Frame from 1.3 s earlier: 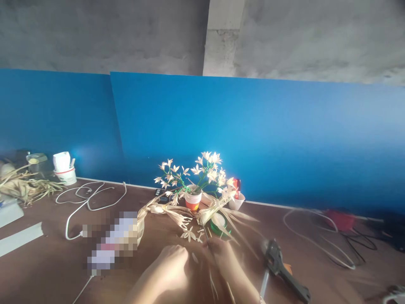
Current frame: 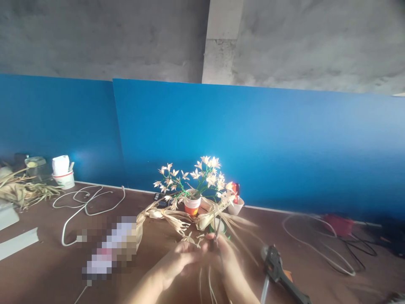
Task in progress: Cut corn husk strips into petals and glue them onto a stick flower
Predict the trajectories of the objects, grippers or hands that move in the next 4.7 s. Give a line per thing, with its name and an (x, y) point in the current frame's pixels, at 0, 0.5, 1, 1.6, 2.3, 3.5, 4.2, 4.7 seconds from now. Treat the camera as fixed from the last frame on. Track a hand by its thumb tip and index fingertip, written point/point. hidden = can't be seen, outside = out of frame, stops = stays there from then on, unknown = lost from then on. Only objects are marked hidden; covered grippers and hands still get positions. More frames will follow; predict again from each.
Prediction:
metal scissors with dark handles: (216, 238) (215, 237) (208, 243) (203, 251) (202, 249) stops
small pale corn husk strip: (197, 246) (199, 246) (197, 238) (198, 238) (197, 237) (194, 238) (193, 239) (191, 241)
left hand: (208, 251)/(202, 264) (207, 256)/(201, 259) (198, 238)/(196, 246) (200, 239)/(196, 244) (201, 238)/(197, 244) (199, 237)/(195, 242) (195, 239)/(193, 244) (193, 242)/(191, 245)
right hand: (204, 251)/(206, 239) (203, 248)/(206, 241) (196, 251)/(197, 252) (195, 265)/(191, 262) (191, 262)/(191, 261) (194, 258)/(191, 264) (190, 262)/(194, 271) (188, 263)/(199, 272)

